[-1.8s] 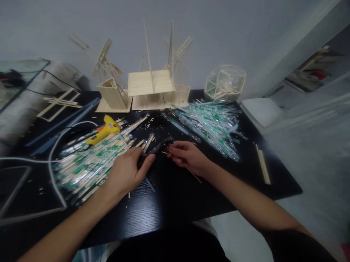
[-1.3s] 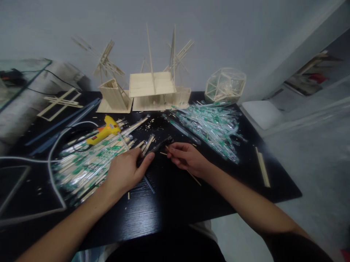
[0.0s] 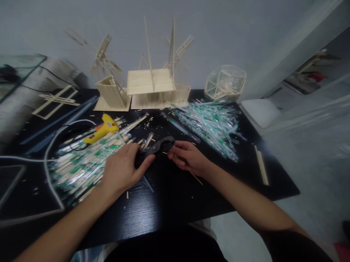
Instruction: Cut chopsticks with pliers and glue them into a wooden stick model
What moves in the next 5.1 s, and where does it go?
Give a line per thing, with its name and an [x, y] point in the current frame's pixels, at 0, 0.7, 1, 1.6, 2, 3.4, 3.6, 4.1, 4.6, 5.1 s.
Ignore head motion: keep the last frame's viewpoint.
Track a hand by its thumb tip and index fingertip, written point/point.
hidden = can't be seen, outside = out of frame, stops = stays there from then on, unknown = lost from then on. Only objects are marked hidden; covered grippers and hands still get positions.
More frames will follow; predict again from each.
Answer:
left hand: [151, 154]/[140, 154] [151, 155]/[141, 153] [151, 155]/[142, 154] [151, 156]/[144, 155] [151, 156]/[143, 158] [150, 157]/[144, 156] [150, 157]/[144, 155] [150, 157]/[145, 154] [151, 157]/[144, 158] [152, 157]/[144, 163]

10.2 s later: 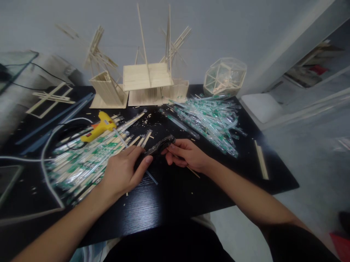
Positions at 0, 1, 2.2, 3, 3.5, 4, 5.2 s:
black cutting pliers: [156, 147] [143, 134] [148, 137] [144, 136] [139, 133] [142, 137] [152, 147]
wooden chopstick: [184, 163] [185, 161] [183, 148] [162, 141] [166, 140] [165, 140] [172, 152]
wooden chopstick: hidden [173, 153] [183, 149] stops
left hand: [148, 157]/[145, 156] [136, 141]/[136, 157] [146, 146]/[139, 158] [141, 143]/[135, 157] [135, 143]/[133, 142] [138, 145]/[135, 142] [149, 154]/[144, 152]
right hand: [168, 145]/[163, 154] [171, 137]/[170, 135] [166, 148]/[165, 150] [166, 148]/[168, 143] [169, 143]/[166, 143] [169, 144]/[165, 144] [165, 150]/[167, 152]

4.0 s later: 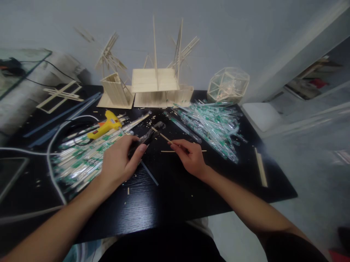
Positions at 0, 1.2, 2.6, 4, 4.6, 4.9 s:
black cutting pliers: [147, 137] [155, 148] [154, 148] [154, 146] stops
wooden chopstick: [168, 141] [175, 154] [176, 159] [176, 157] stops
left hand: [144, 145]/[139, 142] [153, 154]/[148, 152] [154, 153]/[143, 157] [152, 150]/[138, 159] stops
right hand: [172, 145]/[168, 145] [169, 151]/[170, 153] [167, 152]/[165, 151] [168, 148]/[165, 149] [170, 147]/[167, 151] [168, 149]/[168, 153]

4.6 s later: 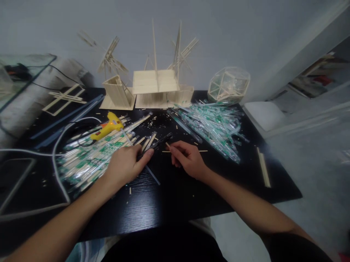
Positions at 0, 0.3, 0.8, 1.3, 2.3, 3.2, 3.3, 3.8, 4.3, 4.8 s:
black cutting pliers: [155, 145] [155, 145] [152, 139] [152, 136] [131, 125] [140, 135] [140, 135] [135, 132] [146, 140] [156, 147]
wooden chopstick: [177, 156] [177, 156] [185, 149] [185, 150] [173, 134] [173, 137] [173, 137] [171, 133] [174, 137] [178, 136]
wooden chopstick: [185, 151] [185, 151] [185, 151] [185, 152] [171, 133] [171, 139] [171, 139] [171, 138] [174, 139] [177, 138]
left hand: [152, 150]/[140, 160] [152, 150]/[140, 160] [149, 147]/[139, 158] [148, 145]/[139, 160] [145, 139]/[142, 147] [153, 147]/[150, 150] [153, 148]/[149, 150] [150, 145]/[148, 149] [156, 151]/[152, 154] [158, 156]/[156, 157]
right hand: [170, 147]/[167, 151] [169, 149]/[169, 153] [171, 149]/[170, 150] [171, 150]/[172, 153] [204, 130]/[198, 128] [182, 132]/[179, 133] [183, 130]/[182, 133] [184, 131]/[185, 133] [183, 132]/[183, 131] [186, 129]/[184, 130]

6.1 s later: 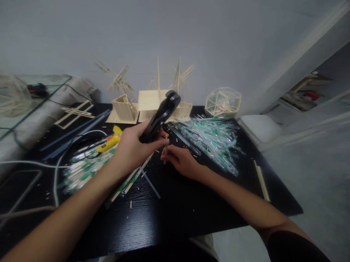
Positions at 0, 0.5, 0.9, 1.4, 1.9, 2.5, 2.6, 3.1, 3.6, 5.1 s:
black cutting pliers: [161, 116] [159, 116] [161, 122] [165, 127] [165, 128] [153, 149] [154, 148] [153, 147] [152, 148] [155, 162]
wooden chopstick: [166, 148] [166, 150] [166, 151] [166, 152] [167, 152] [165, 154] [165, 154] [165, 155] [165, 154] [173, 181]
wooden chopstick: [166, 148] [167, 151] [167, 152] [167, 153] [167, 153] [166, 156] [167, 156] [167, 156] [167, 156] hidden
left hand: [168, 141]/[162, 135] [169, 142]/[162, 139] [169, 144]/[161, 141] [169, 146]/[161, 144] [169, 145]/[163, 142] [139, 157]/[140, 146] [139, 157]/[140, 146] [141, 157]/[139, 145] [136, 157]/[138, 147] [156, 161]/[142, 171]
right hand: [164, 156]/[164, 159] [163, 157]/[164, 161] [164, 157]/[165, 162] [164, 154]/[162, 155] [164, 154]/[162, 157] [163, 156]/[160, 156] [163, 156]/[160, 156] [162, 154]/[159, 156] [162, 155]/[158, 155] [165, 170]/[163, 172]

